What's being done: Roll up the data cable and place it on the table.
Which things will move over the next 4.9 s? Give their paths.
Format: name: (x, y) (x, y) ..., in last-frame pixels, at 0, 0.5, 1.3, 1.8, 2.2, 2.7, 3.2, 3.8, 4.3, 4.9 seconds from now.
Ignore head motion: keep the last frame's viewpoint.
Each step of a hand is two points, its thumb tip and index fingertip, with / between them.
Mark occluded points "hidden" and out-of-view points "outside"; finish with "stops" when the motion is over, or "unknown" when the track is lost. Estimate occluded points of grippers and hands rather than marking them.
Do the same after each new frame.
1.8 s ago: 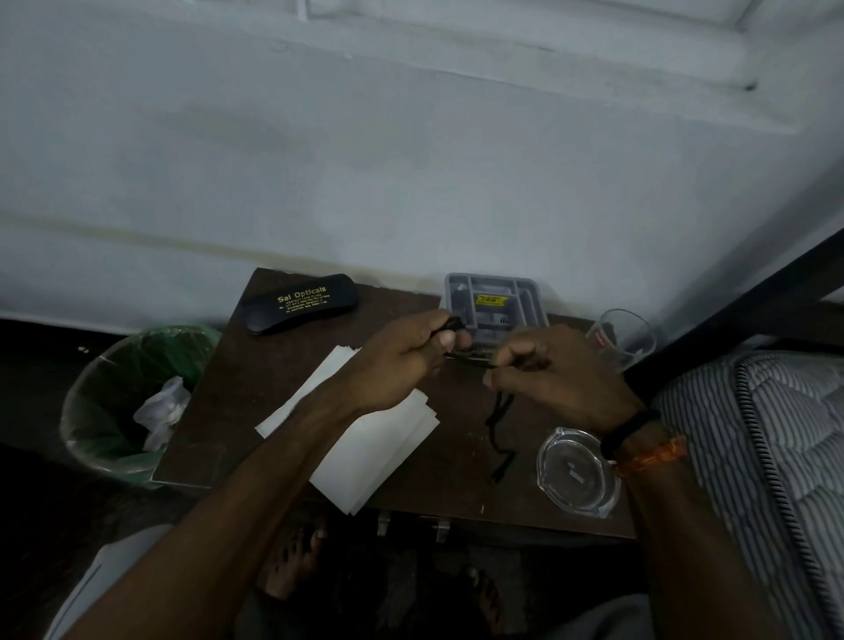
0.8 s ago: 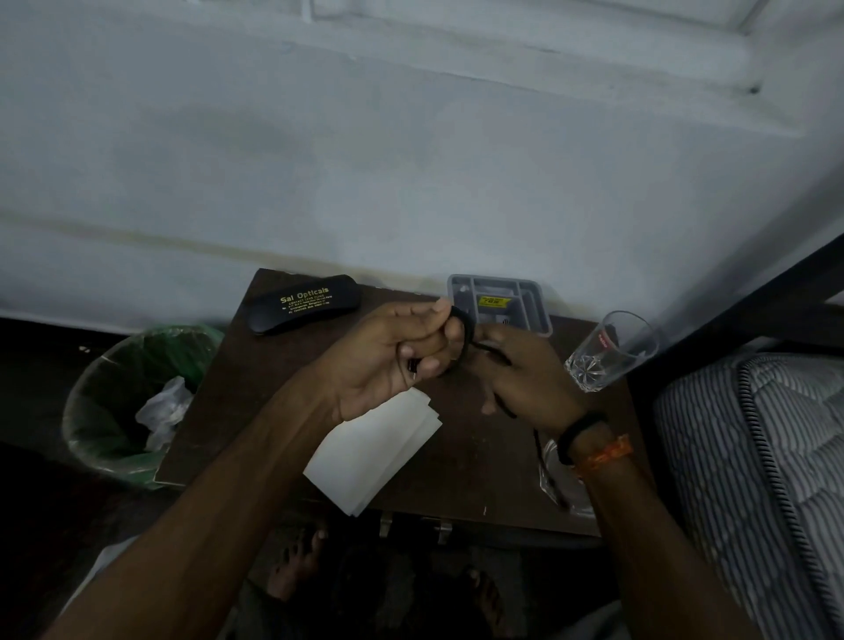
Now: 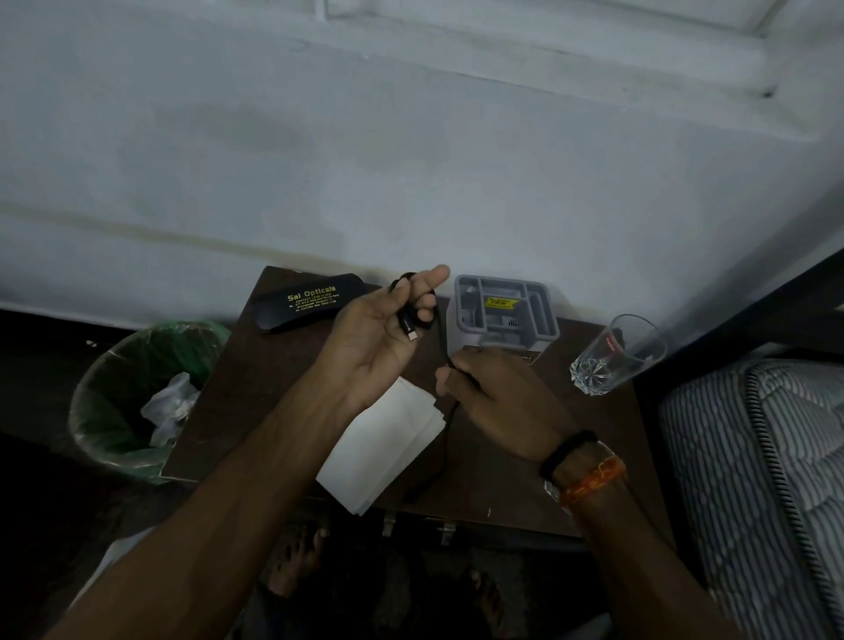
black data cable: (425, 314) (429, 300) (456, 340) (429, 316) (438, 302) (492, 383) (413, 299) (416, 298) (455, 336) (469, 360)
left hand: (411, 286)/(436, 278) (440, 305)/(455, 290) (473, 316)/(471, 327) (437, 291)/(451, 308) (434, 308)/(433, 330) (482, 363)/(479, 402) (394, 269)/(418, 280) (422, 301)/(437, 301) (443, 336)/(455, 363) (463, 350)/(467, 373)
right hand: (444, 370)/(447, 392) (453, 396)/(449, 397) (522, 332)/(511, 330) (472, 391)/(452, 365) (475, 348)/(464, 335) (540, 308)/(536, 323) (461, 372)/(452, 390) (415, 369)/(410, 364) (488, 319)/(470, 313) (468, 347)/(460, 318)

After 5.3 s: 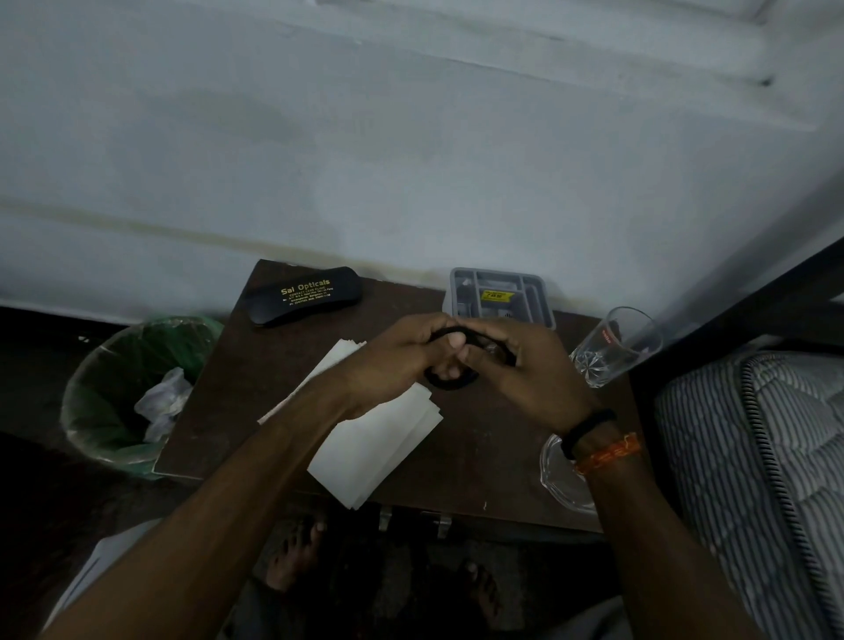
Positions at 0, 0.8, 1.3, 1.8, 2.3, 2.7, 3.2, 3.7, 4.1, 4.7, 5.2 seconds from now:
black data cable: (455, 358) (456, 347) (455, 349) (470, 351) (466, 339) (470, 347) (452, 347) (454, 335) (459, 331) (459, 328) (450, 336)
left hand: (462, 338)/(474, 349) (431, 348)/(440, 330) (437, 333)/(448, 336) (452, 335)/(467, 329) (442, 337)/(455, 296) (441, 371)/(453, 308) (434, 348)/(445, 289) (437, 328)/(453, 316) (449, 336)/(460, 309) (445, 332)/(453, 291) (439, 337)/(441, 299)
right hand: (461, 346)/(448, 316) (464, 335)/(464, 355) (481, 367)/(499, 383) (506, 316)/(504, 319) (475, 334)/(461, 331) (450, 362)/(450, 342) (452, 373)/(458, 308) (519, 343)/(492, 317) (492, 334)/(479, 313) (492, 318)/(470, 313) (455, 359)/(455, 334)

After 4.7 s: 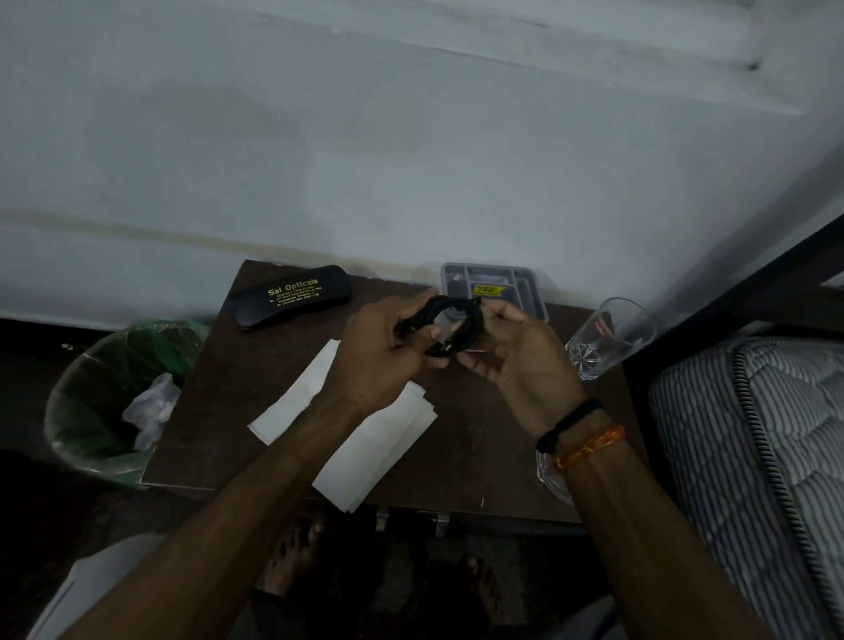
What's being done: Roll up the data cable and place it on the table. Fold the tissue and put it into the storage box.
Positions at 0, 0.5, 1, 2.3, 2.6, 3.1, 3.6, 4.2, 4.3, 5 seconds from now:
black data cable: (450, 325) (441, 333) (418, 314) (407, 351) (387, 345) (384, 305) stops
stack of white tissues: (363, 433) (363, 433) (363, 433) (363, 433) (363, 433) (363, 433) (350, 421) (356, 419) (361, 408) (450, 352)
left hand: (436, 329)/(443, 287) (430, 334)/(431, 296) (405, 314)/(406, 277) (388, 356)/(371, 337) (331, 364)/(312, 347) (311, 375)/(295, 361) (337, 408)/(303, 350) (348, 376)/(344, 362) (356, 367)/(349, 357) (445, 355)/(435, 318)
right hand: (483, 314)/(461, 309) (447, 357)/(447, 331) (453, 344)/(455, 317) (416, 353)/(417, 356) (391, 348)/(394, 354) (379, 326)/(396, 322) (364, 426)/(397, 376) (383, 414)/(410, 350) (388, 402)/(415, 351) (458, 364)/(458, 331)

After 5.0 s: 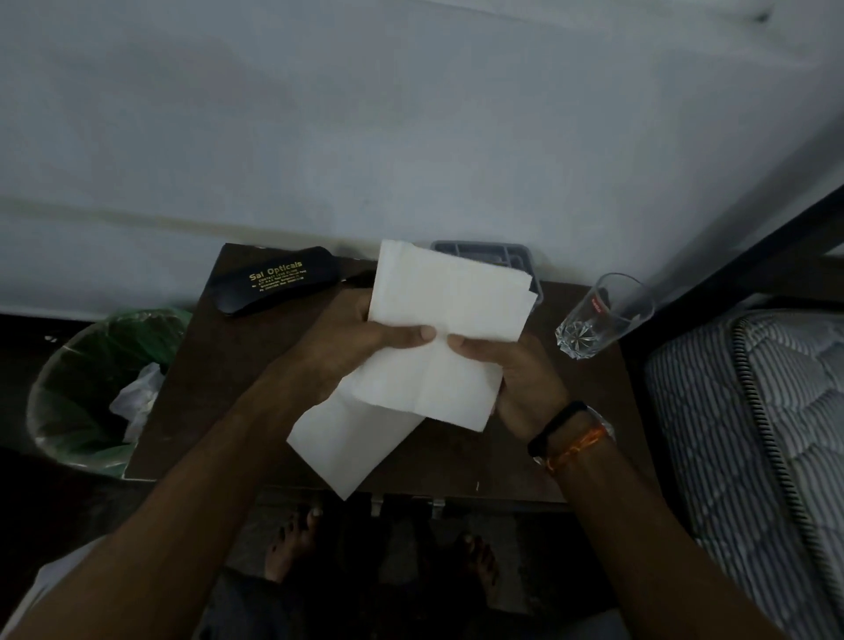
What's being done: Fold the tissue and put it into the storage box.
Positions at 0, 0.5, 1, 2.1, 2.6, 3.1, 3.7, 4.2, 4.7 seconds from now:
stack of white tissues: (442, 335) (471, 309) (487, 335) (476, 332) (480, 335) (475, 333) (457, 306) (426, 329) (425, 320)
left hand: (436, 338)/(425, 299) (456, 313)/(451, 274) (469, 334)/(455, 305) (452, 325)/(452, 286) (464, 331)/(459, 285) (458, 332)/(462, 297) (494, 298)/(491, 291) (447, 294)/(463, 298) (443, 268)/(467, 283)
right hand: (449, 347)/(449, 313) (480, 330)/(502, 291) (490, 350)/(506, 319) (496, 346)/(498, 317) (487, 351)/(488, 314) (481, 326)/(484, 306) (463, 322)/(460, 304) (412, 359)/(419, 302) (410, 354)/(441, 317)

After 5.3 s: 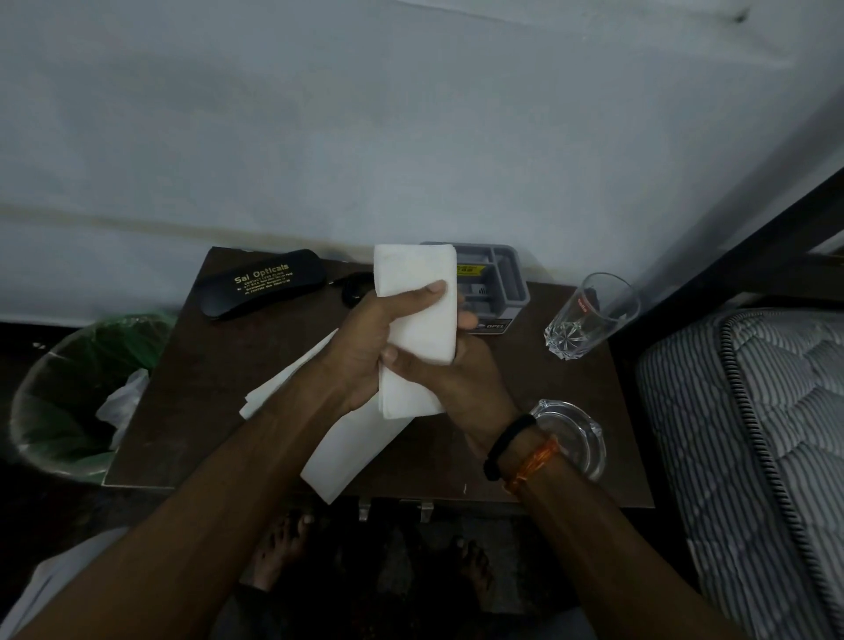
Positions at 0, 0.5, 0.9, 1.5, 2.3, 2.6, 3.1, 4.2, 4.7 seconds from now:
stack of white tissues: (415, 330) (430, 325) (537, 286) (525, 264) (442, 258) (448, 248) (465, 230) (459, 238) (453, 257)
grey plastic storage box: (484, 284) (484, 284) (484, 284) (446, 307) (435, 319) stops
left hand: (440, 290)/(452, 290) (436, 263)/(463, 289) (426, 344)/(450, 304) (411, 345)/(413, 333) (415, 285)/(409, 286) (425, 274)/(414, 277) (433, 254)/(415, 262) (438, 274)/(422, 263) (429, 281)/(417, 278)
right hand: (389, 357)/(397, 323) (408, 346)/(405, 322) (521, 312)/(530, 289) (500, 293)/(508, 272) (430, 293)/(437, 266) (444, 294)/(455, 278) (461, 277)/(470, 271) (464, 284)/(469, 274) (459, 270)/(466, 262)

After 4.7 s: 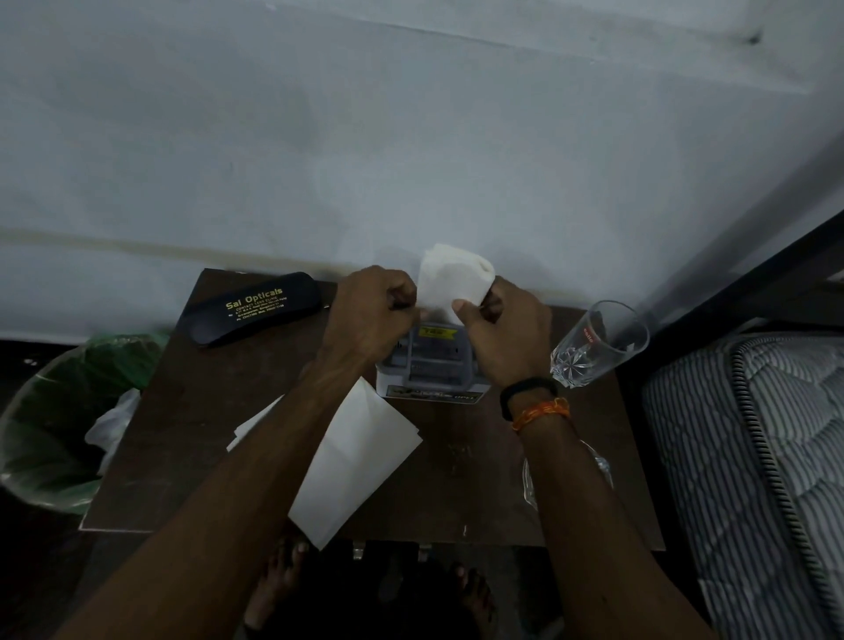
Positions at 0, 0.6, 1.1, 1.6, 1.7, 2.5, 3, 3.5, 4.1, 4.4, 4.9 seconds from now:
stack of white tissues: (344, 453) (344, 453) (344, 453) (344, 453) (344, 453) (332, 444) (313, 448) (333, 417) (378, 401) (396, 409) (385, 396)
left hand: (428, 310)/(414, 306) (429, 306)/(422, 309) (424, 308)/(416, 308) (417, 306)/(405, 278) (388, 309)/(383, 290) (335, 434)/(292, 366) (311, 423)/(298, 403) (315, 420)/(319, 362) (368, 412)/(366, 373) (375, 436)/(361, 391) (355, 400)/(353, 355)
right hand: (459, 300)/(466, 290) (461, 303)/(471, 298) (462, 303)/(472, 291) (473, 310)/(490, 261) (478, 313)/(485, 277) (345, 461)/(392, 401) (350, 452)/(360, 421) (344, 416)/(350, 375) (390, 412)/(399, 384) (400, 430)/(411, 386) (405, 406)/(405, 368)

